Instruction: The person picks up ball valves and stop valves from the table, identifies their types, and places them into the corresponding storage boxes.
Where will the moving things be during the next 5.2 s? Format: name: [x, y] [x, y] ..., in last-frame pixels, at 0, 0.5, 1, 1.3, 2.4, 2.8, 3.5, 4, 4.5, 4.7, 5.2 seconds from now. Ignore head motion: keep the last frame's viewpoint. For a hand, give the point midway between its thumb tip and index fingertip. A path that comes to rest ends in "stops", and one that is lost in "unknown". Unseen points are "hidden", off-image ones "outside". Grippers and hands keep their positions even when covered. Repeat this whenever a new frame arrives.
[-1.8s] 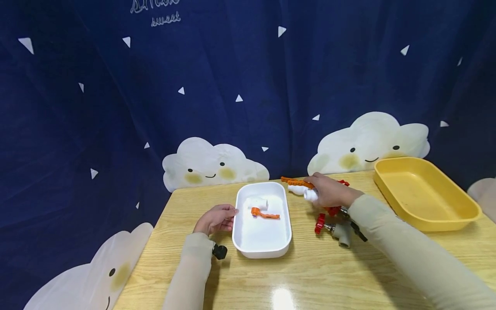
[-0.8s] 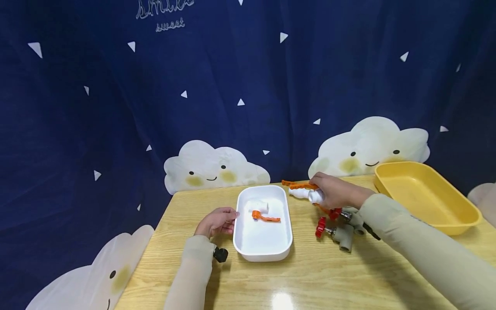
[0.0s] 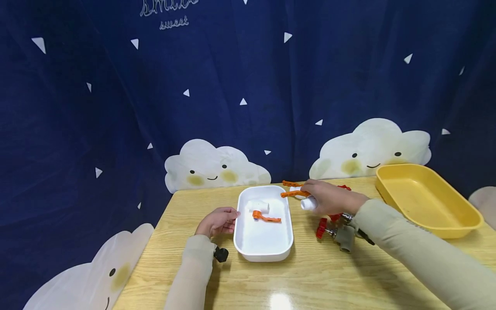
white ball valve with orange handle: [307, 201] [302, 202] [285, 208] [274, 214] [264, 221] [261, 223] [263, 226] stops
right hand: [308, 203] [303, 203] [286, 208] [279, 213] [274, 225] [270, 225] [271, 228] [273, 225] stops

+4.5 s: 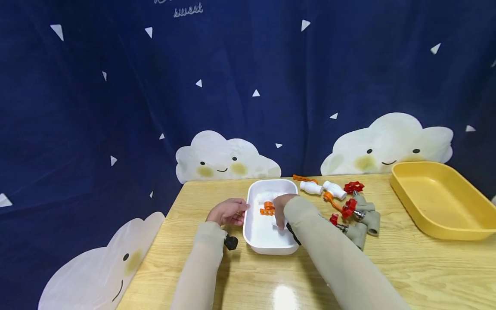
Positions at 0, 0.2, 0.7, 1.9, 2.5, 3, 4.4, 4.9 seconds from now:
right hand: [283, 220] [281, 219] [280, 218] [279, 215] [279, 209] [289, 208] [333, 209] [340, 204]

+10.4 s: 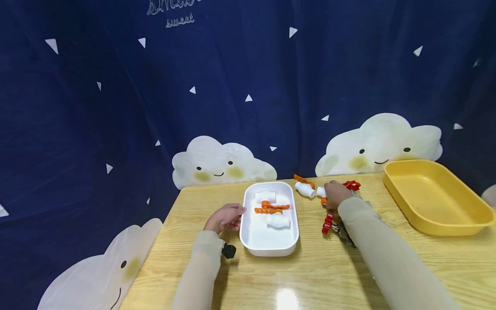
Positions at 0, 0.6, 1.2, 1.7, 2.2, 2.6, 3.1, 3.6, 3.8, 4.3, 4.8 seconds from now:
white ball valve with orange handle: [322, 194] [322, 194] [322, 187] [316, 177] [326, 176] [317, 177] [304, 185] [299, 189] [297, 192] [293, 193] [279, 202]
right hand: [330, 200] [329, 201] [326, 190] [319, 180] [327, 179] [319, 180] [307, 188] [302, 192] [301, 194] [297, 195] [283, 203]

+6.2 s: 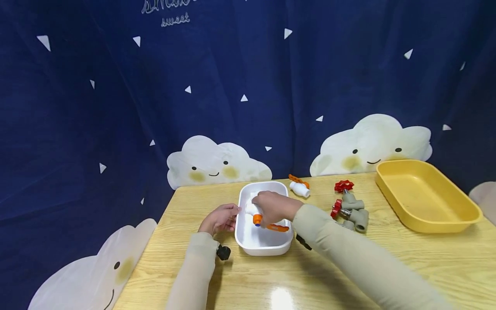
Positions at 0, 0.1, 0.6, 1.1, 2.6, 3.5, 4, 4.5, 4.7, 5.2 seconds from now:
white ball valve with orange handle: [255, 213] [255, 214] [249, 222] [251, 224] [253, 231] [255, 234] stops
right hand: [260, 216] [260, 217] [256, 225] [258, 226] [262, 234] [260, 230] [261, 219] [272, 209] [273, 211] [293, 205]

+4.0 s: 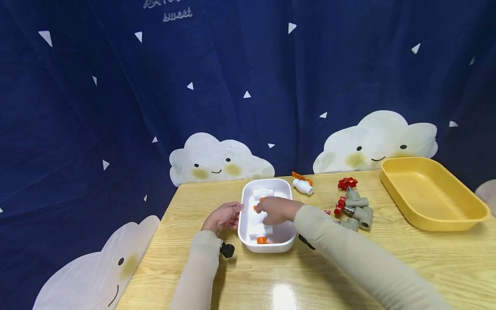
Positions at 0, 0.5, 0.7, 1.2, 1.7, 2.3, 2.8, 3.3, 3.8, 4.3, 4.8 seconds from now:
right hand: [264, 217] [275, 207] [276, 208] [296, 203] [319, 189] [322, 194] [322, 193] [318, 192] [319, 186] [314, 183] [308, 185]

